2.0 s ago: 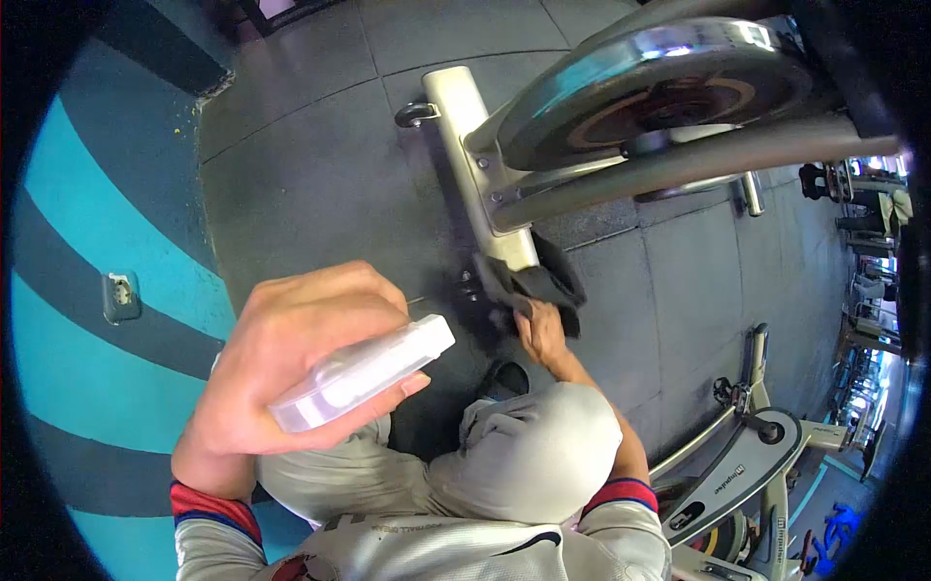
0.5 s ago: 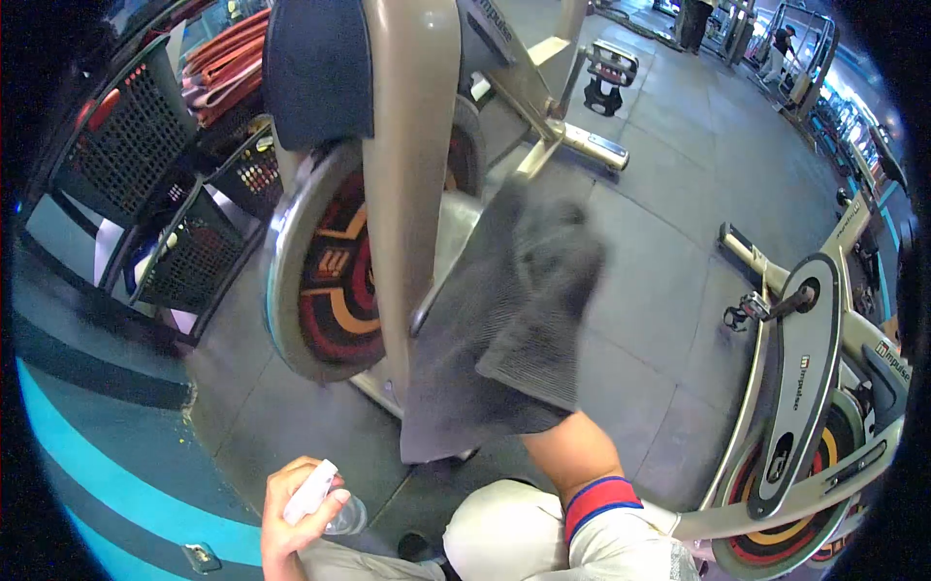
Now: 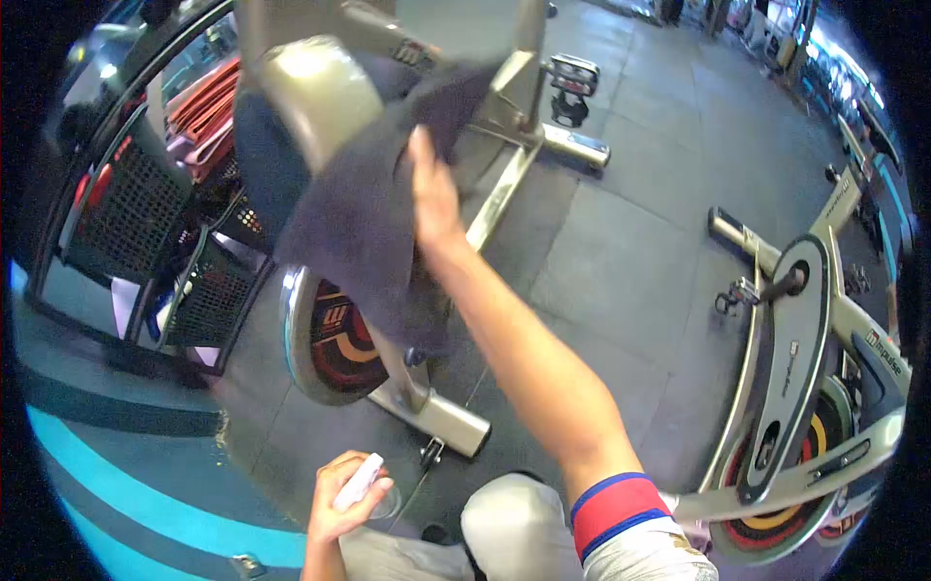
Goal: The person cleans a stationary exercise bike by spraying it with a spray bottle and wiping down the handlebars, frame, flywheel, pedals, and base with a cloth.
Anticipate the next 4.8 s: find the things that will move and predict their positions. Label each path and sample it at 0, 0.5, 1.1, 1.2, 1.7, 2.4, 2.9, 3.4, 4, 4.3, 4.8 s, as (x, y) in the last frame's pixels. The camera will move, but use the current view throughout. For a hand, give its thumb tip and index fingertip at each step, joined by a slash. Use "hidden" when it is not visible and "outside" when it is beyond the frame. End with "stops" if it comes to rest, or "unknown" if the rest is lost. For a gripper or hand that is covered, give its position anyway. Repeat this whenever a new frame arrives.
clear spray bottle with white nozzle: (367, 488) outside (420, 76) (445, 86) (523, 89) (605, 204) (565, 231) (602, 327) (649, 356) (633, 348) (640, 370)
dark gray cloth: (378, 203) (525, 476) (659, 386) (696, 333) (762, 245) (446, 36) (463, 76) (424, 77) (486, 134) (463, 66) (406, 139)
left hand: (389, 489)/(379, 479) outside (441, 55)/(426, 67) (442, 55)/(426, 68) (513, 66)/(503, 77) (601, 206)/(596, 211) (578, 231)/(572, 234) (611, 330)/(589, 319) (668, 364)/(661, 350) (664, 353)/(655, 333) (677, 376)/(671, 350)
right hand: (425, 130)/(408, 135) (593, 446)/(535, 432) (715, 377)/(676, 361) (747, 334)/(710, 318) (795, 237)/(761, 223) (453, 30)/(449, 53) (434, 57)/(440, 85) (409, 34)/(402, 66) (456, 108)/(451, 138) (472, 45)/(457, 73) (337, 61)/(353, 124)

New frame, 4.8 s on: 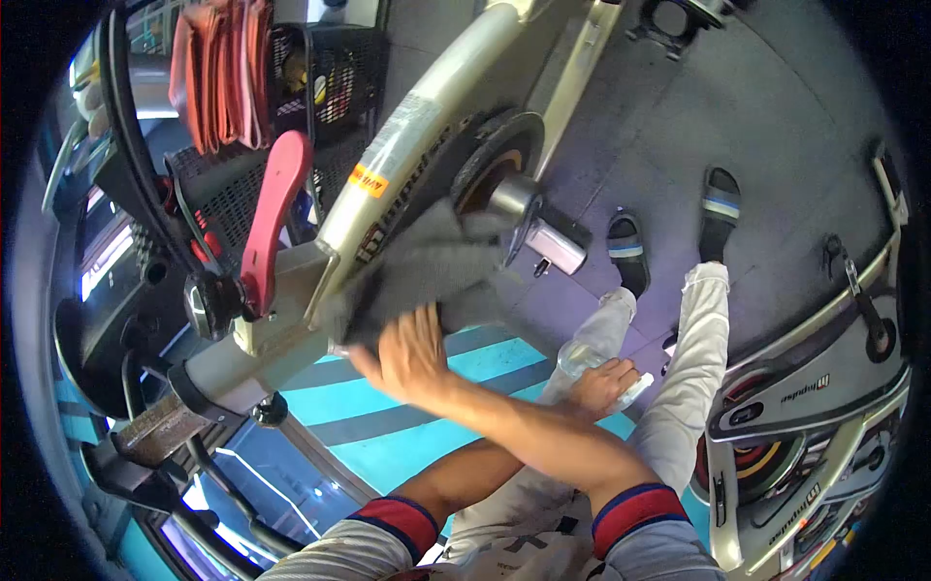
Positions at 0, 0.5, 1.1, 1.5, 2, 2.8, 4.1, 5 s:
clear spray bottle with white nozzle: (604, 378) (605, 373) (587, 362) (596, 351) (615, 354) (530, 552) hidden hidden
dark gray cloth: (425, 273) (440, 173) outside outside (451, 157) hidden hidden hidden
left hand: (622, 394)/(634, 376) (617, 392)/(631, 366) (601, 377)/(614, 347) (609, 370)/(620, 337) (628, 382)/(629, 348) (571, 580)/(553, 542) unknown
right hand: (354, 337)/(389, 318) (354, 232)/(384, 213) outside/(528, 8) outside (399, 220)/(435, 189) unknown

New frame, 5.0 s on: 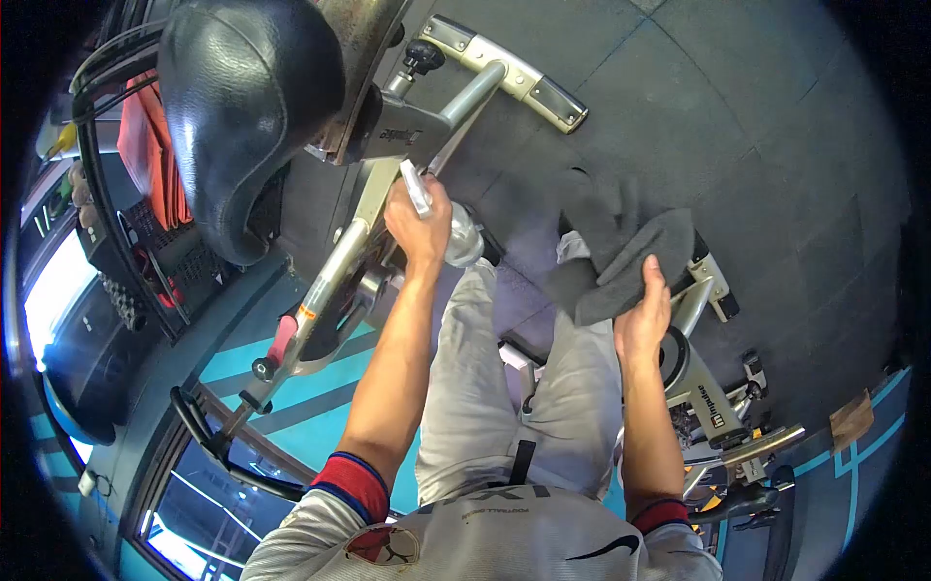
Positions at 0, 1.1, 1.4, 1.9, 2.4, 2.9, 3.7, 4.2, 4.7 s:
clear spray bottle with white nozzle: (439, 215) (472, 196) (499, 242) (500, 262) (499, 268) (501, 265) (504, 240) (498, 249) (493, 262)
dark gray cloth: (618, 254) (509, 142) (366, 131) (445, 134) (448, 141) (468, 121) (508, 82) (469, 134) (437, 168)
left hand: (429, 178)/(424, 182) (472, 180)/(469, 186) (516, 247)/(515, 239) (501, 288)/(515, 270) (501, 294)/(520, 278) (499, 289)/(522, 275) (510, 262)/(527, 247) (506, 271)/(520, 257) (496, 280)/(513, 264)
right hand: (653, 260)/(635, 247) (493, 164)/(517, 164) (362, 178)/(353, 152) (420, 158)/(408, 145) (440, 168)/(418, 159) (437, 140)/(430, 125) (493, 87)/(500, 80) (450, 158)/(454, 154) (443, 177)/(446, 173)

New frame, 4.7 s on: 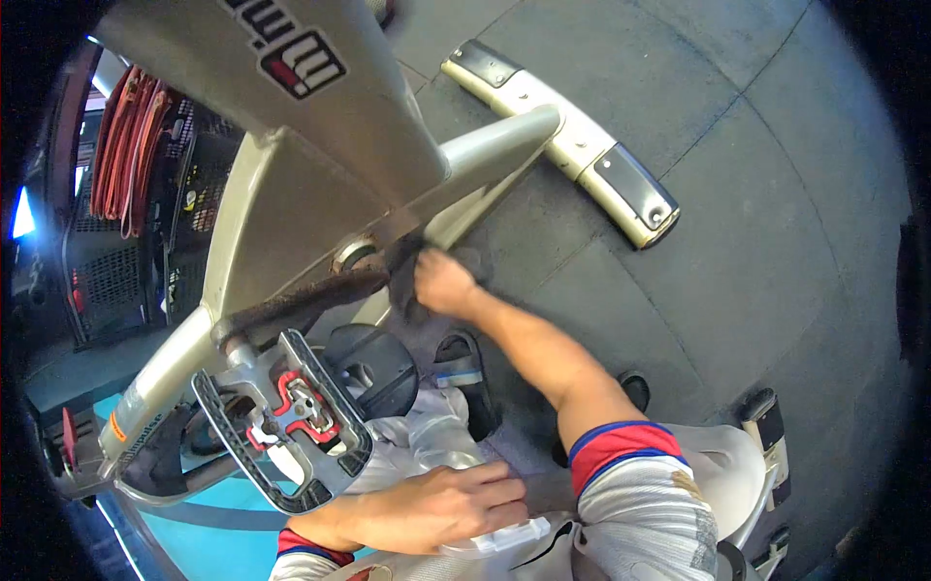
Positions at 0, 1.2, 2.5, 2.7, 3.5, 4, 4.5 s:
clear spray bottle with white nozzle: (468, 494) (487, 488) (542, 504) (531, 473) (400, 516) (402, 511) (398, 508)
dark gray cloth: (415, 273) (487, 145) (432, 137) (471, 180) (320, 12) (225, 25) outside
left hand: (467, 534)/(517, 508) (478, 528)/(534, 511) (553, 560)/(603, 506) (528, 532)/(571, 489) (427, 578)/(448, 574) (431, 571)/(453, 568) (426, 565)/(447, 562)
right hand: (420, 291)/(427, 285) (466, 132)/(472, 144) (373, 217)/(380, 162) (407, 216)/(407, 156) (257, 99)/(230, 45) unknown

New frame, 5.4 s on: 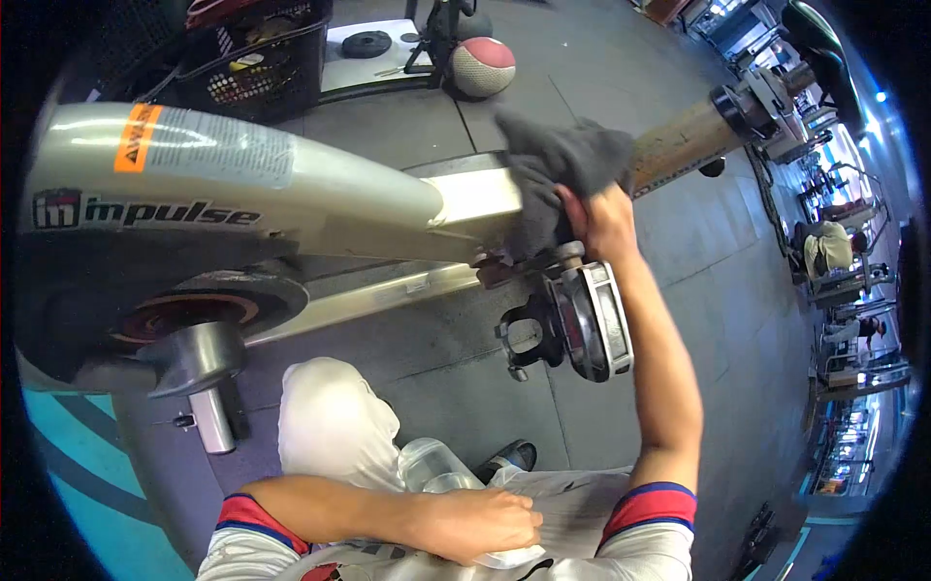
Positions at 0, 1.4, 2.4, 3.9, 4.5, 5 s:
clear spray bottle with white nozzle: (458, 494) (450, 497) (451, 535) (436, 553) (435, 550) (421, 574)
dark gray cloth: (560, 171) (402, 266) (452, 228) (256, 262) (232, 230) (148, 173)
left hand: (491, 546)/(514, 538) (475, 557)/(515, 540) outside/(508, 565) outside outside/(468, 580) outside
right hand: (554, 196)/(570, 194) (373, 273)/(391, 247) (334, 275)/(362, 202) (281, 297)/(257, 224) (211, 268)/(188, 146) (108, 282)/(84, 136)

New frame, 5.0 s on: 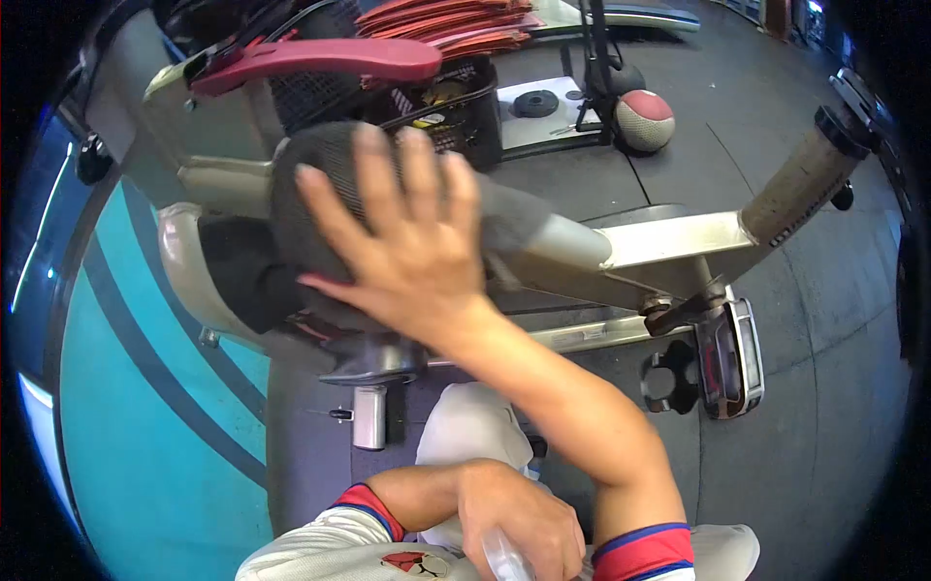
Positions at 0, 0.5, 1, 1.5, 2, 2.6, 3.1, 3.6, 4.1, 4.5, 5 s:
clear spray bottle with white nozzle: (505, 552) (529, 561) (545, 542) (556, 501) (553, 498) (536, 475) (521, 452) (521, 451) (551, 465) (589, 495) (631, 526)
dark gray cloth: (378, 203) (579, 247) (582, 323) (450, 307) (640, 342) (510, 350) (488, 351) (470, 349) (545, 343) (582, 335) (672, 339)
left hand: outside outside outside (555, 579)/(575, 569) (562, 574)/(578, 568) (550, 547)/(567, 538) (511, 532)/(548, 514) (503, 522)/(544, 508) (548, 534)/(571, 526) (556, 546)/(611, 544) (623, 563)/(637, 557)
right hand: (331, 270)/(328, 170) (539, 311)/(538, 278) (546, 339)/(570, 315) (453, 340)/(460, 297) (665, 342)/(668, 341) (489, 380)/(488, 352) (469, 376)/(461, 356) (471, 373)/(465, 354) (547, 358)/(543, 338) (589, 348)/(592, 329) (659, 353)/(661, 347)

